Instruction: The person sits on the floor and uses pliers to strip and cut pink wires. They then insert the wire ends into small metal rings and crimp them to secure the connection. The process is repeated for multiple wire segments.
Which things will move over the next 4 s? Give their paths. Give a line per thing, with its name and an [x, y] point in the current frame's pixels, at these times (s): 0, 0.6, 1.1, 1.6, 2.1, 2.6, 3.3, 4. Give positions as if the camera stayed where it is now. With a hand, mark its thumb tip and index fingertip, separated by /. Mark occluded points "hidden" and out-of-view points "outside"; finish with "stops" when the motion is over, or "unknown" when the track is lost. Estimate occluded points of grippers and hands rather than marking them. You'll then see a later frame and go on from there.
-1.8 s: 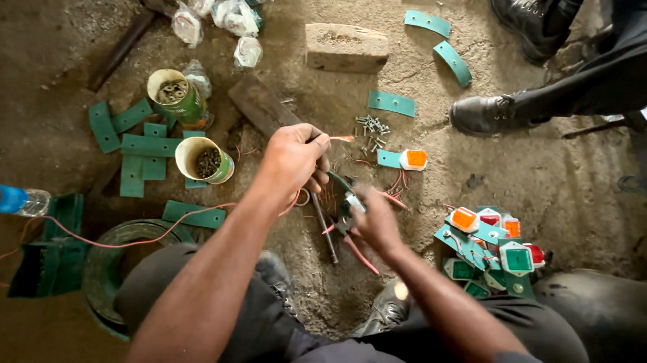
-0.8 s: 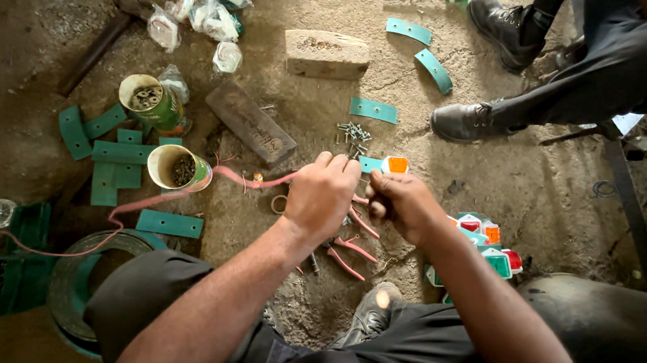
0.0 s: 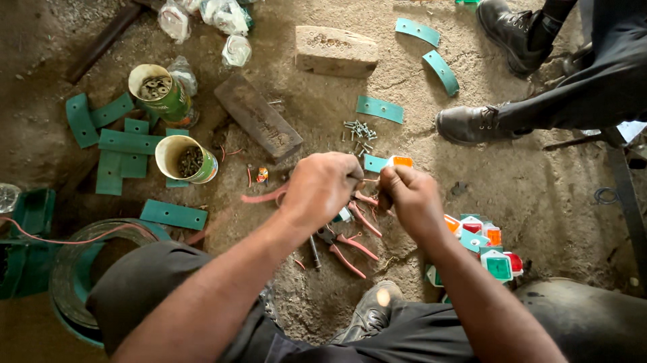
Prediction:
long pink wire: [136, 228] [208, 242] [207, 240] [212, 235] [218, 247] [143, 232] [208, 202] [205, 242]
left hand: [354, 177]/[357, 174] [362, 180]/[367, 176] [383, 198]/[382, 168] [374, 187]/[387, 175] [384, 180]/[385, 182] [381, 183]/[381, 189] [375, 186]/[377, 179] [371, 195]/[371, 194]
right hand: [385, 171]/[382, 192] [386, 183]/[375, 188] [392, 180]/[375, 176] [391, 190]/[380, 185] [391, 186]/[386, 184] [387, 190]/[392, 186] [398, 190]/[387, 184] [387, 202]/[388, 191]

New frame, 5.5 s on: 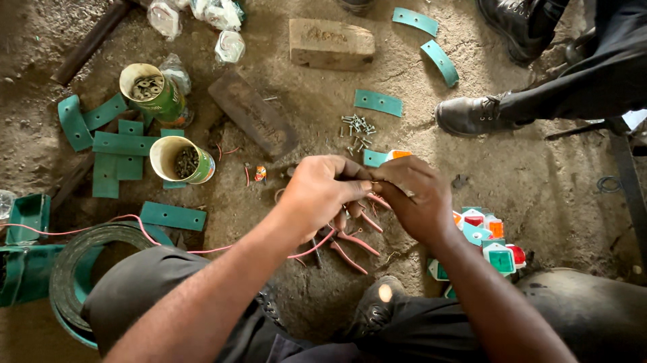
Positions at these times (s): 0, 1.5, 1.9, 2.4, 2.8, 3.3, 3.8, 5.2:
long pink wire: [197, 252] [142, 214] [141, 228] [110, 222] [109, 227] [207, 189] [225, 198] [220, 133]
pink-handled combination pliers: [342, 242] [342, 242] [338, 238] [341, 231] [404, 210] [410, 159] [391, 140] [366, 159]
left hand: [366, 188]/[368, 188] [274, 111]/[278, 111] [273, 101]/[286, 109] [306, 116]/[309, 114] [339, 89]/[340, 95] [368, 124]/[364, 115] [361, 132]/[366, 136] [348, 146]/[338, 143]
right hand: [374, 184]/[375, 172] [359, 257]/[363, 247] [341, 260]/[346, 244] [360, 238]/[345, 211] [391, 214]/[374, 166] [394, 195]/[398, 157] [387, 175]/[385, 158] [373, 207]/[362, 185]

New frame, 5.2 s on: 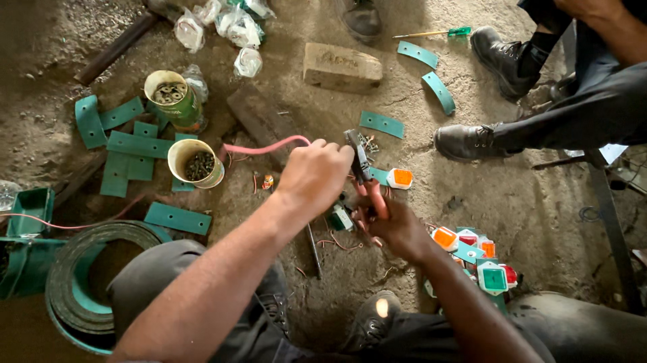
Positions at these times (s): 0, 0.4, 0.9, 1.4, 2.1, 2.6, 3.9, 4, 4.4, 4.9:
long pink wire: [227, 149] [218, 219] [217, 224] [228, 177] [195, 194] [172, 204] [228, 164] [228, 176] [168, 222] [203, 244]
pink-handled combination pliers: [367, 182] [369, 184] [366, 177] [359, 176] [361, 177] [331, 257] [322, 265] stops
left hand: [348, 168]/[339, 165] [348, 163]/[348, 167] [368, 171]/[356, 166] [369, 165]/[348, 170] [362, 170]/[343, 169] [324, 148]/[328, 143] [351, 185]/[353, 182] [351, 186]/[352, 182] [348, 205]/[346, 207] [354, 198]/[360, 198]
right hand: [369, 228]/[359, 207] [375, 218]/[362, 187] [373, 231]/[358, 217] [350, 228]/[331, 205] [354, 229]/[340, 212] [338, 266]/[330, 253] [369, 183]/[367, 197] [372, 182]/[367, 197] [376, 206]/[375, 181] [387, 187]/[394, 194]

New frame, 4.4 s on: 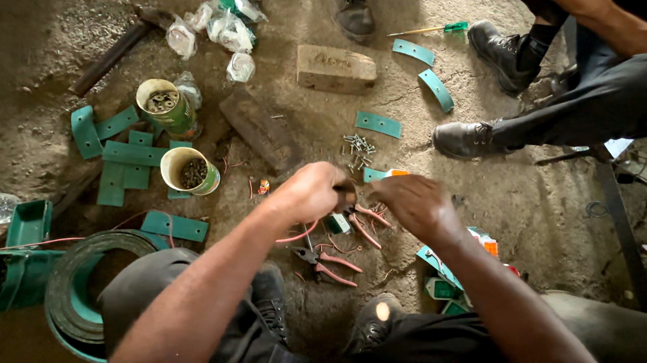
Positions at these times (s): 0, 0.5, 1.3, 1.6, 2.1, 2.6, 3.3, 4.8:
long pink wire: [170, 222] [206, 242] [190, 239] [222, 171] [216, 229] [217, 223] [220, 214] [221, 225]
left hand: [346, 201]/[345, 203] [351, 193]/[358, 194] [359, 201]/[358, 204] [353, 186]/[357, 184] [364, 192]/[369, 184] [386, 218]/[384, 180] [362, 203]/[384, 180] [369, 180]/[368, 180]
right hand: [373, 201]/[371, 176] [385, 182]/[393, 189] [385, 191]/[390, 191] [392, 174]/[387, 198] [391, 194]/[377, 203] [392, 196]/[382, 191] [392, 192]/[381, 189] [382, 189]/[375, 185]

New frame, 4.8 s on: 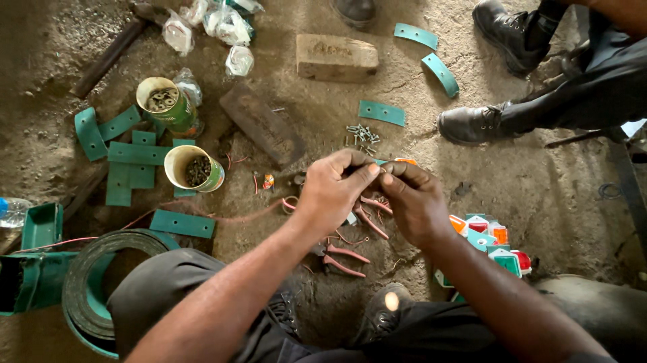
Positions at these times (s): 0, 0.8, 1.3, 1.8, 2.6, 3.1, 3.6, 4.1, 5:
long pink wire: [222, 219] [205, 235] [208, 200] [203, 243] [198, 222] [187, 206] [193, 218] [196, 220] [217, 213]
pink-handled combination pliers: [332, 256] [332, 256] [332, 256] [332, 256] [332, 256] [334, 246] [339, 255] [342, 216] [357, 179]
left hand: [374, 170]/[373, 169] [366, 169]/[370, 173] [374, 176]/[375, 168] [372, 180]/[374, 176] [336, 175]/[335, 170] [317, 139]/[316, 139] [309, 132]/[311, 124] [313, 132]/[310, 130] [339, 149]/[329, 148]
right hand: [388, 178]/[380, 174] [383, 178]/[383, 171] [391, 174]/[382, 176] [386, 185]/[388, 178] [401, 159]/[393, 164] [340, 260]/[344, 242] [338, 273]/[348, 252] [365, 234]/[353, 223] [359, 211]/[356, 183]

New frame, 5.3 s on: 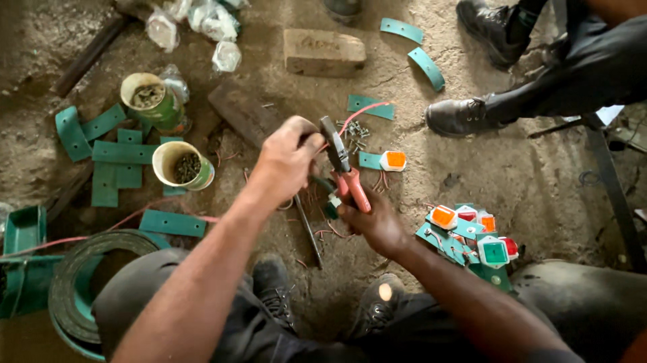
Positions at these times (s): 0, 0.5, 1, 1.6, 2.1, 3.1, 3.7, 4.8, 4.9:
long pink wire: [202, 218] [195, 207] [164, 207] hidden hidden [259, 145] [258, 134] hidden hidden
pink-handled combination pliers: [346, 173] [334, 186] [343, 174] [351, 193] [339, 188] [334, 187] stops
short pink wire piece with ring end: [363, 110] [371, 204] hidden hidden hidden hidden hidden hidden hidden
left hand: [316, 141]/[318, 141] [315, 153]/[334, 139] [289, 125]/[287, 123] [316, 163]/[310, 152] [307, 149]/[301, 146] [304, 158]/[304, 153] [308, 152]/[303, 145] [306, 150]/[304, 153] [304, 151]/[305, 155]
right hand: [341, 210]/[341, 194] [335, 220]/[324, 213] [348, 226]/[338, 220] [317, 161]/[320, 144] [335, 198]/[335, 169] [336, 194]/[335, 151] [309, 174]/[308, 134] [305, 177]/[303, 145] [307, 177]/[304, 146]

